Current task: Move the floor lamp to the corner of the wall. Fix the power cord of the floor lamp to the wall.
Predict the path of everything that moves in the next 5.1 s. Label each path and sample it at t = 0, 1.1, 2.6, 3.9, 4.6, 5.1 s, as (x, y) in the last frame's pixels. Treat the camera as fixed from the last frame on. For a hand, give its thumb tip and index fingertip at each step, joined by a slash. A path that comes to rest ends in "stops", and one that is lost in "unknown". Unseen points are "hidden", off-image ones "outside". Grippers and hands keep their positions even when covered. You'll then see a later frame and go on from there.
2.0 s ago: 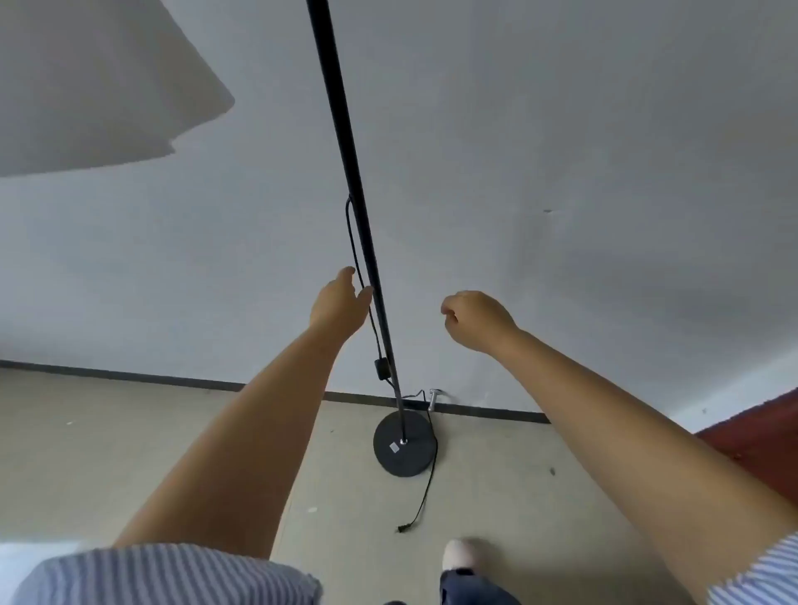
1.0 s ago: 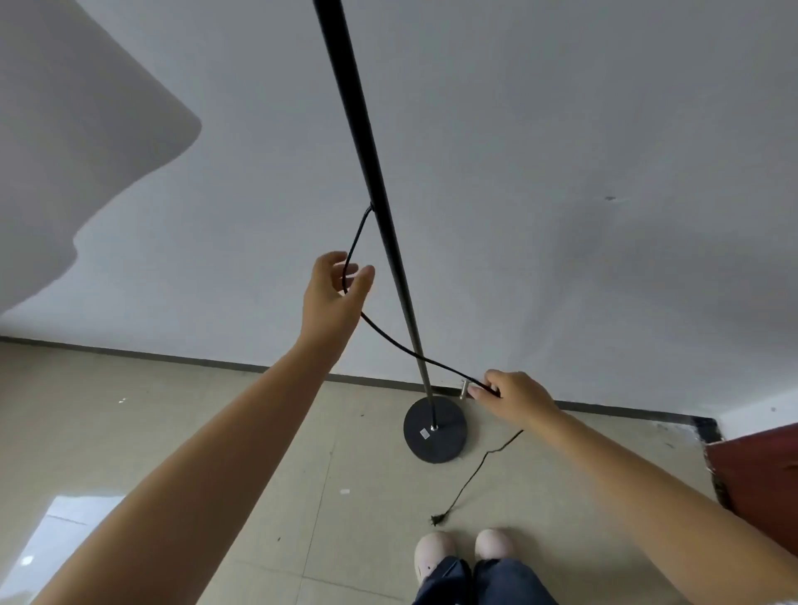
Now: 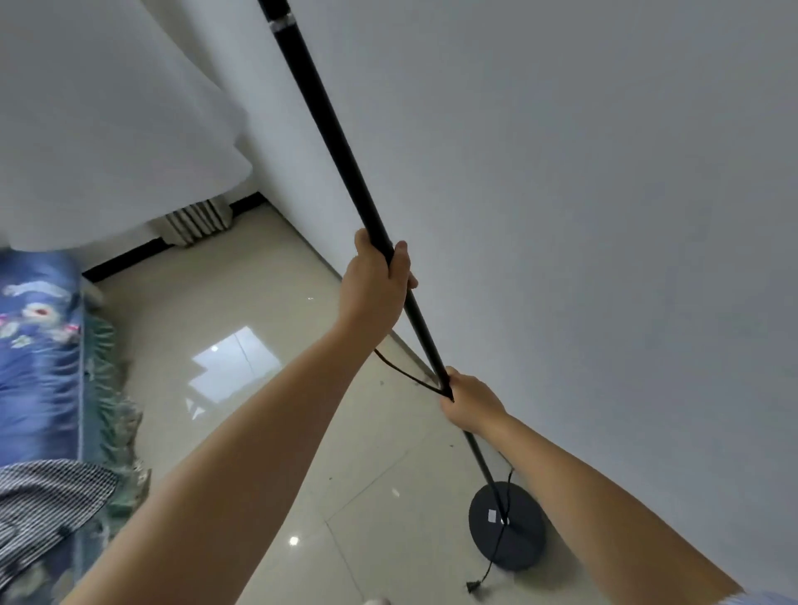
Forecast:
black floor lamp with white shade: (399, 281) (74, 187) (114, 78) (147, 62) (148, 57) (160, 60)
black power cord with inline switch: (436, 389) (147, 272) (140, 121) (167, 95) (184, 100) (152, 98)
left hand: (397, 239)/(389, 247) (23, 152)/(24, 151) (91, 53)/(92, 52) (127, 35)/(122, 34) (141, 48)/(137, 42) (133, 91)/(137, 87)
right hand: (444, 395)/(439, 386) (145, 272)/(154, 264) (138, 121)/(145, 120) (167, 94)/(169, 92) (182, 102)/(186, 101) (147, 102)/(153, 95)

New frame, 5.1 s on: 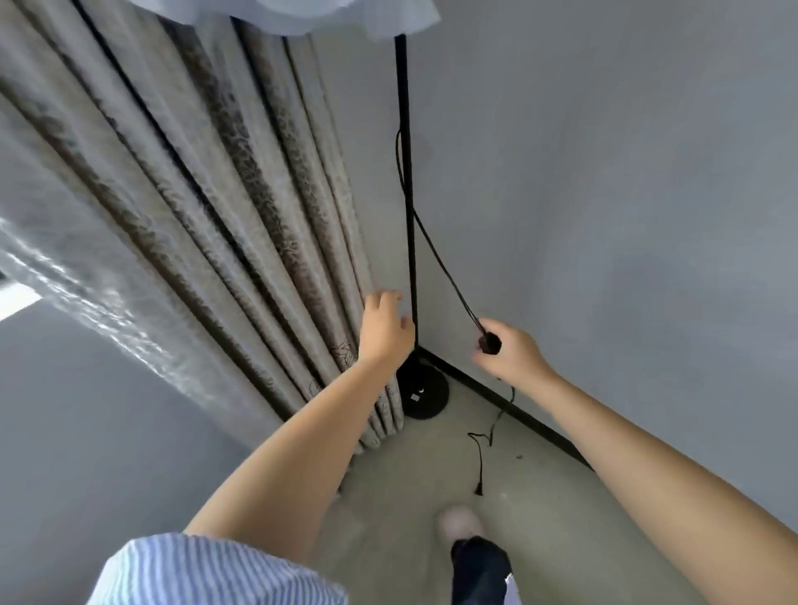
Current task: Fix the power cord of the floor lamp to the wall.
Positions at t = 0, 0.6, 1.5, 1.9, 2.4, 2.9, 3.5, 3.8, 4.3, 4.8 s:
black power cord with inline switch: (486, 339) (560, 425) (564, 421) (530, 342) (490, 312) (484, 314) (482, 312) (488, 313) (495, 319) (501, 337)
left hand: (400, 316)/(397, 293) (462, 394)/(507, 338) (501, 398)/(495, 394) (505, 345)/(501, 347) (474, 317)/(474, 319) (456, 320)/(469, 316) (458, 314)/(462, 321) (470, 305)/(469, 315) (473, 305)/(475, 311) (486, 314)/(484, 317)
right hand: (469, 354)/(468, 321) (571, 461)/(566, 483) (633, 441)/(625, 451) (563, 335)/(563, 348) (504, 309)/(505, 311) (495, 322)/(492, 320) (500, 320)/(494, 321) (507, 324)/(500, 320) (514, 336)/(510, 332) (516, 364)/(509, 361)

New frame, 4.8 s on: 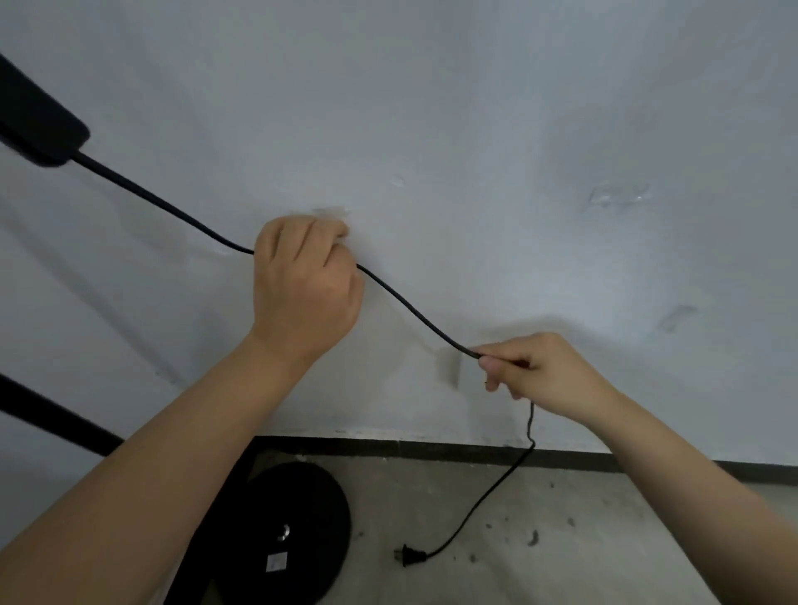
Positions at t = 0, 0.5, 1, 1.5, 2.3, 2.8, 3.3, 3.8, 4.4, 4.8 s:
black power cord with inline switch: (405, 303) (556, 283) (591, 209) (656, 176) (599, 194) (620, 222) (643, 239) (633, 252) (644, 248) (635, 244)
left hand: (333, 256)/(330, 266) (490, 294)/(505, 289) (561, 212)/(544, 207) (527, 237)/(575, 204) (646, 252)/(649, 274) (656, 311)/(658, 301) (683, 310)/(728, 326) (669, 300)/(682, 312) (673, 304)/(670, 331) (657, 304)/(667, 307)
right hand: (478, 359)/(456, 360) (588, 293)/(601, 296) (643, 187)/(643, 196) (719, 162)/(708, 169) (700, 379)/(697, 390) (675, 380)/(664, 394) (713, 345)/(706, 362) (702, 342)/(687, 353) (708, 344)/(692, 352) (638, 362)/(628, 381)

